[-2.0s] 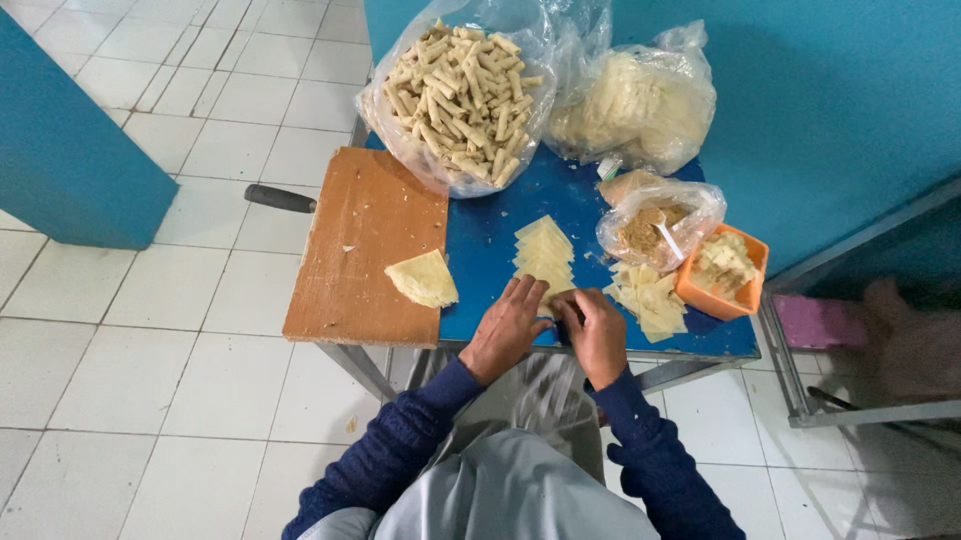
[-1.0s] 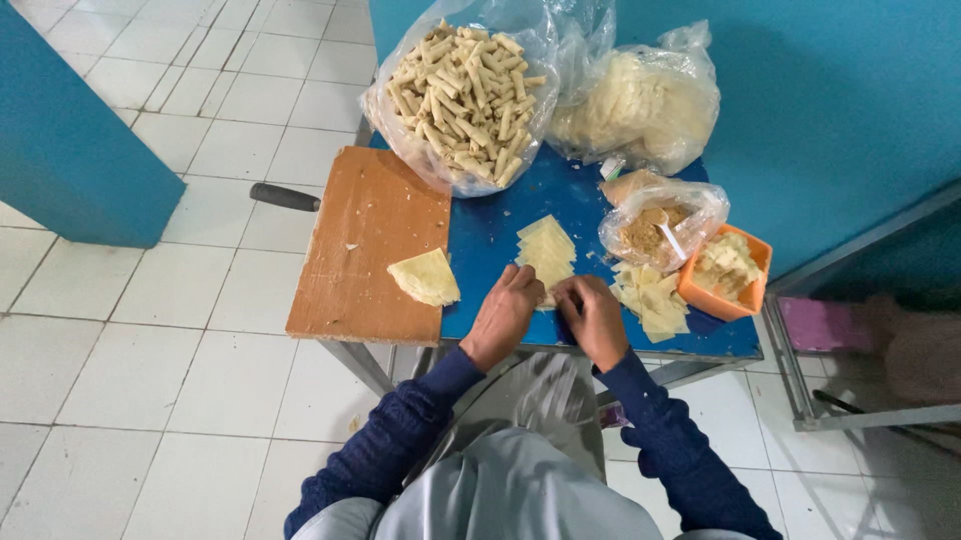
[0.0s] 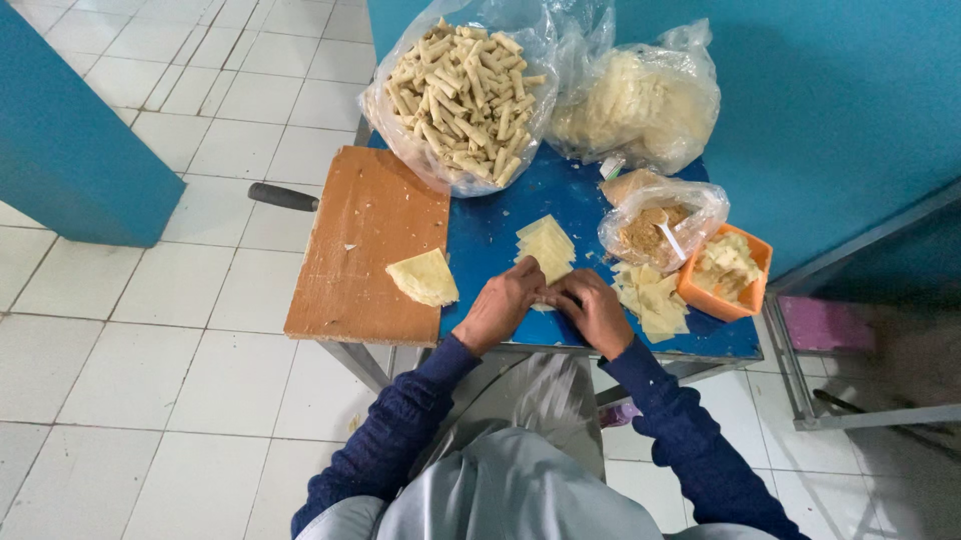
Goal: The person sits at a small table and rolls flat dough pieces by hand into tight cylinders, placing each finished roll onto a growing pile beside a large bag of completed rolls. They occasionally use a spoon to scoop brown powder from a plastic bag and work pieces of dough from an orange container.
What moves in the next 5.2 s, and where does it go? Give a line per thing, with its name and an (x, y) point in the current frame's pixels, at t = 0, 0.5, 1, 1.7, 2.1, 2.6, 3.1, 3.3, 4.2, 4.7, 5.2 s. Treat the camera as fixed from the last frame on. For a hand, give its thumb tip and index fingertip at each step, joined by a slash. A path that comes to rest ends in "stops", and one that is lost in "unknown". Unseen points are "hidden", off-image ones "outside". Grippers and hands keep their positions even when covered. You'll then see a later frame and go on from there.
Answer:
small white plastic spoon: (671, 239) (671, 239) (671, 239) (671, 239) (671, 235) (670, 230) (669, 231) (660, 238) (647, 241) (622, 265) (561, 289)
thin pale dough wrapper: (545, 299) (545, 297) (541, 288) (540, 265) (542, 93) hidden hidden hidden hidden hidden hidden
left hand: (541, 293)/(540, 290) (543, 291)/(543, 287) (532, 303)/(533, 283) (544, 332)/(544, 300) (544, 329)/(547, 299) (547, 333)/(550, 304) (545, 334)/(549, 303) (544, 335)/(549, 304) (543, 334)/(548, 304) (524, 308)/(518, 288) (516, 293)/(511, 290)
right hand: (550, 297)/(552, 290) (551, 298)/(556, 289) (562, 301)/(550, 272) (544, 273)/(529, 239) (579, 100)/(578, 69) (671, 224)/(677, 225) (679, 244)/(680, 241) (668, 245)/(667, 240) (650, 241)/(650, 235) (641, 279)/(637, 269) (585, 294)/(581, 291)

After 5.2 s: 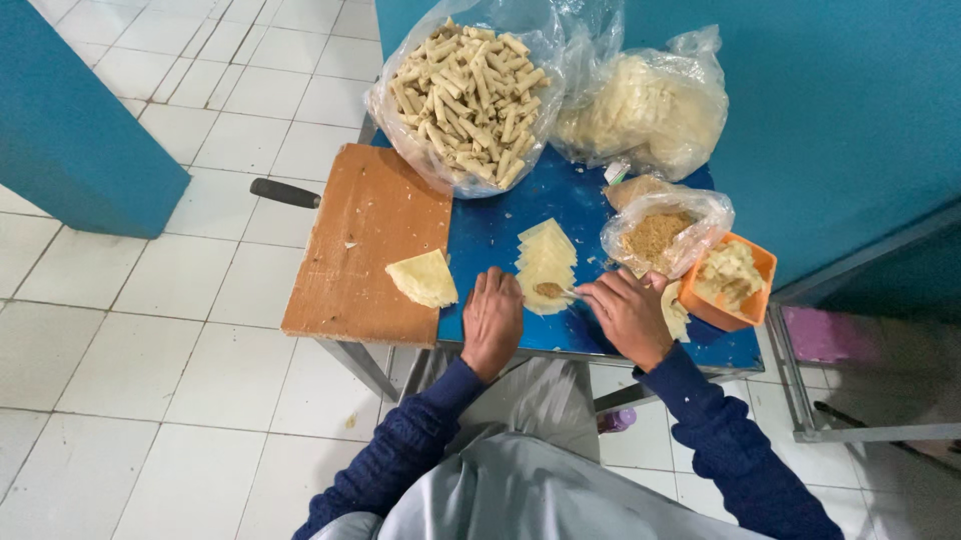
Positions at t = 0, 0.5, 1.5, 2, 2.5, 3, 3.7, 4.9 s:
small white plastic spoon: (562, 293) (587, 284) (674, 253) stops
thin pale dough wrapper: (545, 291) (545, 291) (549, 292) (549, 297) (547, 294) (548, 288) (547, 287) (541, 265)
left hand: (517, 296)/(512, 293) (526, 299)/(522, 295) (527, 291)/(530, 281) (547, 312)/(541, 283) (536, 299)/(544, 288) (533, 287)/(549, 288) (541, 291)/(542, 285) (539, 324)/(540, 301)
right hand: (586, 299)/(583, 296) (622, 300)/(612, 293) (570, 297)/(572, 290) (569, 309)/(557, 290) (558, 309)/(555, 292) (555, 293)/(556, 282) (550, 292)/(553, 285) (565, 263)/(530, 230)

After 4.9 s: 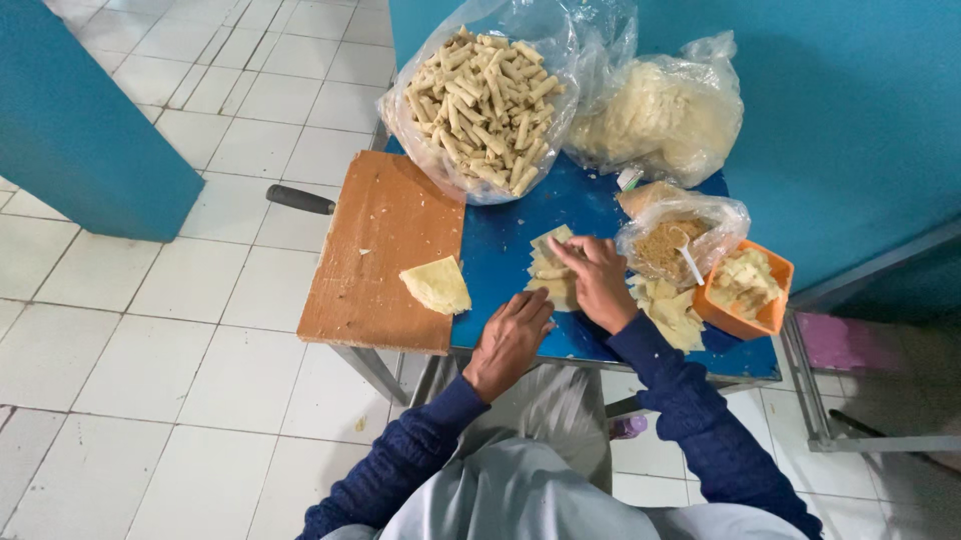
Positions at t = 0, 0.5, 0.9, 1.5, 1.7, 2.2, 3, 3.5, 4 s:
small white plastic spoon: (689, 261) (689, 261) (688, 255) (685, 247) (684, 241) (678, 249) (672, 256) (576, 288) (574, 293)
left hand: (550, 330)/(551, 307) (557, 334)/(561, 306) (563, 333)/(567, 306) (561, 336)/(566, 310) (559, 334)/(566, 309) (559, 336)/(565, 311) (553, 328)/(556, 308) (533, 295)/(523, 282) (536, 286)/(534, 283)
right hand: (576, 269)/(541, 236) (550, 265)/(542, 220) (612, 112)/(611, 68) (693, 249)/(700, 247) (693, 249)/(700, 246) (684, 252)/(683, 246) (681, 266)/(682, 260) (598, 299)/(594, 289) (607, 309)/(591, 293)

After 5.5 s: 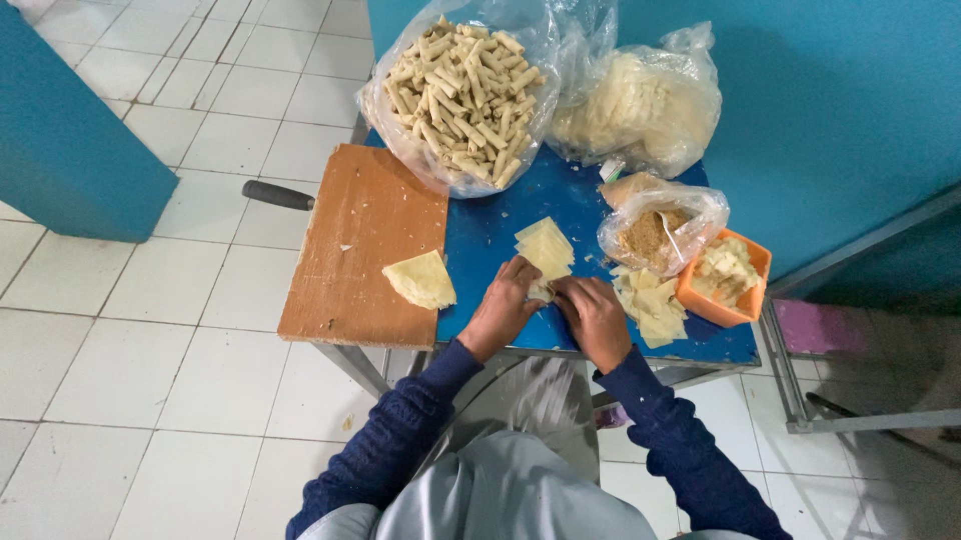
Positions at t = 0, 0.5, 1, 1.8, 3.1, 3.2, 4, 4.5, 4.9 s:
small white plastic spoon: (667, 233) (667, 233) (667, 233) (667, 233) hidden hidden (670, 232) (661, 253) (658, 257)
thin pale dough wrapper: (542, 289) (547, 280) (543, 280) (540, 277) (562, 209) (547, 123) hidden hidden hidden
left hand: (542, 303)/(542, 271) (535, 272)/(540, 271) (540, 275)/(543, 272) (520, 274)/(531, 260) (550, 315)/(553, 287) (551, 313)/(552, 286) (547, 313)/(551, 287) stops
right hand: (559, 294)/(557, 284) (559, 281)/(560, 270) (552, 284)/(553, 271) (553, 282)/(551, 272) (551, 191)/(543, 164) (584, 118)/(569, 91) (680, 234)/(684, 229) (672, 262)/(666, 252) (672, 265)/(665, 253)

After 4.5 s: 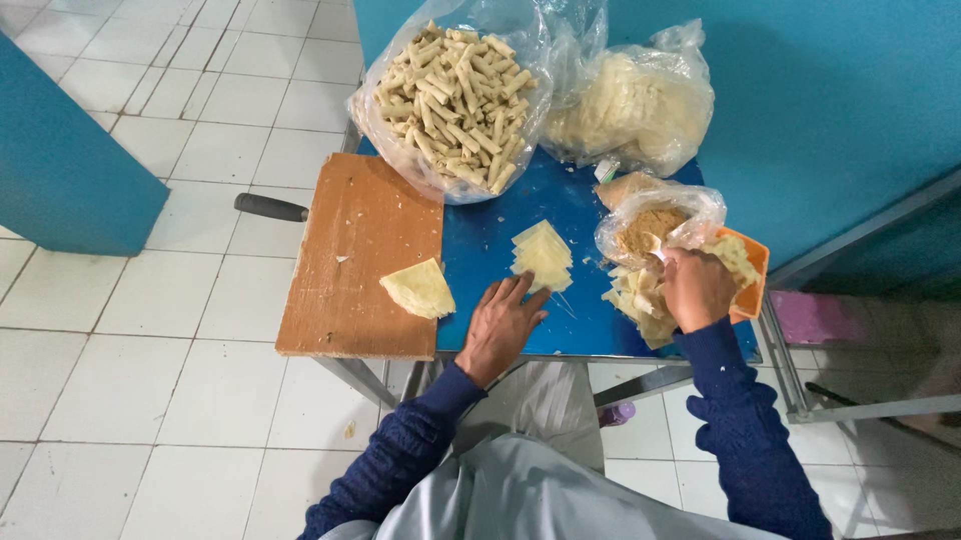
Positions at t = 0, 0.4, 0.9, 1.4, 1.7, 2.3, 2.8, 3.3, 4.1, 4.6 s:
small white plastic spoon: (658, 251) (656, 255) (615, 252) (556, 271) (553, 279) (658, 237) stops
left hand: (544, 315)/(547, 288) (540, 312)/(546, 292) (521, 287)/(507, 272) (519, 276)/(513, 270) (519, 276)/(517, 271) (534, 294)/(528, 268) (527, 282)/(533, 265) (534, 284)/(539, 276) (536, 268)/(537, 266) (531, 267)/(536, 259)
right hand: (670, 259)/(663, 250) (669, 262)/(662, 250) (642, 267)/(632, 255) (586, 281)/(572, 273) (588, 291)/(568, 278) (666, 257)/(660, 243) (569, 298)/(569, 282) (551, 279)/(550, 274) (540, 272)/(543, 265) (539, 265)/(542, 261)

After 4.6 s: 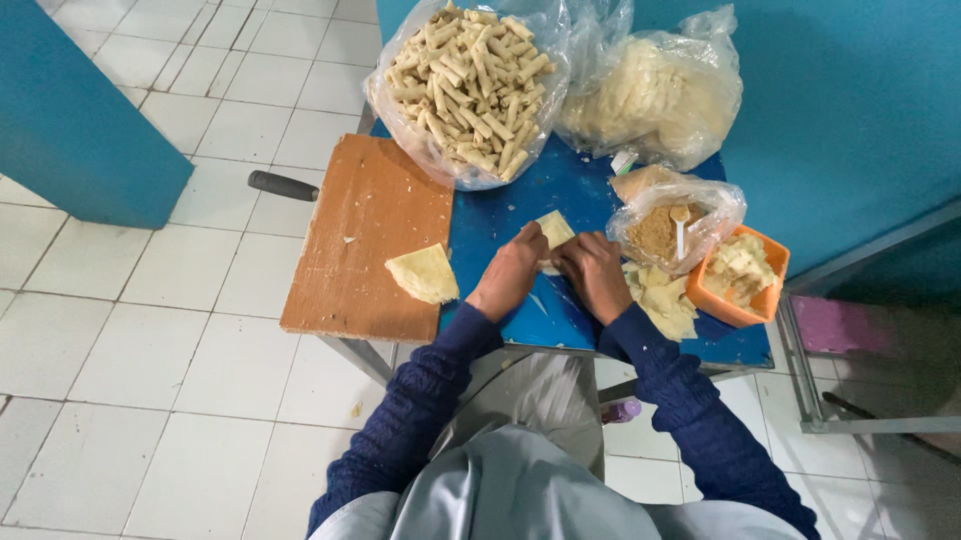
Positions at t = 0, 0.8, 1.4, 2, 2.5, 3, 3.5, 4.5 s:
small white plastic spoon: (680, 233) (680, 233) (680, 233) (680, 228) (679, 225) (683, 230) (669, 239) (656, 255)
thin pale dough wrapper: (548, 260) (548, 254) (549, 240) (514, 58) hidden hidden hidden hidden
small stack of dough wrappers: (554, 229) (554, 229) (554, 229) (554, 229) (558, 242) (563, 243) (552, 277) (541, 281)
left hand: (542, 258)/(547, 250) (529, 264)/(535, 251) (530, 295)/(550, 264) (538, 263)/(551, 247) (532, 221)/(528, 201) (547, 221)/(555, 198) (550, 243)/(543, 237) (518, 300)/(516, 274)
right hand: (550, 256)/(553, 253) (563, 267)/(550, 244) (549, 240)/(531, 206) (614, 103)/(609, 64) (664, 230)/(685, 222) (688, 230)/(690, 234) (673, 256)/(675, 243) (674, 278)/(669, 259)

